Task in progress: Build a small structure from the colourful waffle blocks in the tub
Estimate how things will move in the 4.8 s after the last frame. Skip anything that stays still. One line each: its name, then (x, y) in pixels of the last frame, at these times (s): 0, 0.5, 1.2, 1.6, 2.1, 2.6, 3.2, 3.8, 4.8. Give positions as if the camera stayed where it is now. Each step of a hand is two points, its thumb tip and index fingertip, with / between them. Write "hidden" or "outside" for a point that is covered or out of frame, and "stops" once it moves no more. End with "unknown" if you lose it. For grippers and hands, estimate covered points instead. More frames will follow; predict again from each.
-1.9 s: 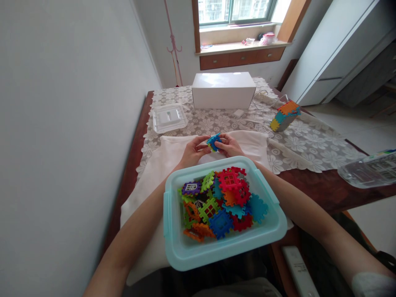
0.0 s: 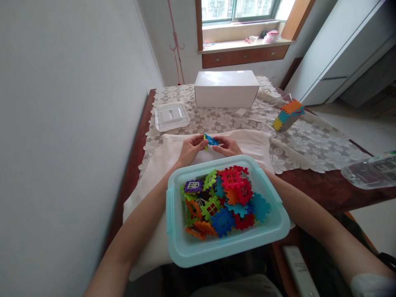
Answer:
dark blue waffle block: (212, 141) (211, 141) (211, 143) (212, 142) (218, 145) (218, 149) (224, 137) (215, 142) (213, 146)
left hand: (208, 140)/(207, 138) (207, 138)/(210, 140) (205, 136)/(211, 143) (210, 141)/(213, 141) (215, 150)/(213, 138) (217, 152)/(215, 142) (210, 142)/(202, 137) (210, 142)/(199, 139) (211, 143)/(212, 138)
right hand: (210, 147)/(208, 140) (211, 146)/(207, 142) (211, 147)/(205, 146) (212, 144)/(205, 140) (213, 148)/(211, 137) (210, 149)/(213, 146) (220, 135)/(221, 133) (213, 145)/(209, 132) (213, 145)/(220, 139)

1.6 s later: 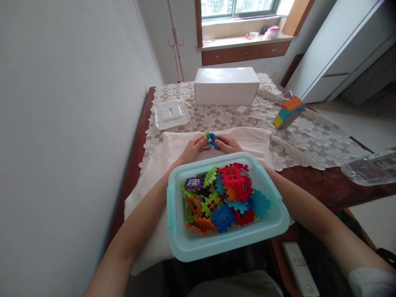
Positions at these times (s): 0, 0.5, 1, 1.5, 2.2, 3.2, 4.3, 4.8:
dark blue waffle block: (212, 139) (218, 142) (219, 147) (224, 135) (215, 140) stops
left hand: (210, 139)/(213, 139) (215, 148)/(213, 136) (217, 149)/(215, 140) (210, 140)/(202, 135) (210, 140)/(199, 137) (211, 141)/(212, 136) (210, 140)/(208, 137) (212, 143)/(209, 137)
right hand: (212, 142)/(205, 138) (213, 146)/(211, 135) (210, 147)/(214, 144) (221, 133)/(221, 131) (213, 143)/(209, 130) (213, 142)/(220, 137) stops

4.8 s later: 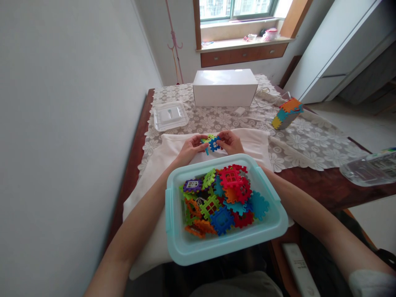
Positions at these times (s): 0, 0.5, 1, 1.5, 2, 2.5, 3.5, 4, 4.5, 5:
joined turquoise and green waffle blocks: (208, 141) (208, 142) (208, 141) (207, 140) (209, 144) (207, 149) (206, 149) (206, 149) (205, 147) (203, 144)
left hand: (211, 145)/(208, 139) (210, 143)/(207, 138) (209, 143)/(207, 139) (209, 142)/(205, 137) (208, 152)/(208, 139) (209, 145)/(207, 142) (211, 145)/(205, 144) (209, 147)/(203, 145) (213, 148)/(209, 144) (214, 146)/(205, 138)
right hand: (214, 142)/(218, 137) (216, 143)/(218, 138) (215, 142)/(217, 138) (216, 140)/(218, 135) (218, 140)/(217, 137) (214, 146)/(212, 144) (212, 146)/(212, 146) (210, 147)/(211, 145) (211, 147)/(211, 145) (213, 141)/(214, 138)

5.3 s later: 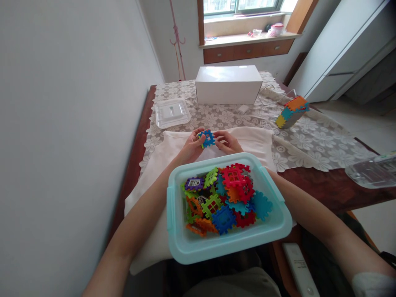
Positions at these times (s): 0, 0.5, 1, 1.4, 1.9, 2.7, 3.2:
joined turquoise and green waffle blocks: (202, 138) (204, 140) (209, 139) (207, 136) (211, 144) (211, 141) (205, 138)
dark blue waffle block: (208, 139) (211, 141) (216, 142) (214, 139) (216, 146) (215, 144) (211, 141)
red waffle block: (234, 176) (234, 176) (234, 176) (234, 176) (235, 184) (222, 141) (225, 137)
left hand: (206, 134)/(203, 130) (211, 142)/(207, 132) (215, 146)/(211, 134) (214, 144)/(208, 131) (217, 152)/(214, 139) (217, 149)/(211, 137) (208, 138)/(208, 130)
right hand: (212, 144)/(212, 136) (210, 146)/(213, 141) (216, 139)/(221, 139) (228, 127)/(228, 126) (231, 190)/(224, 186) (218, 136)/(221, 134) (225, 131)/(222, 131)

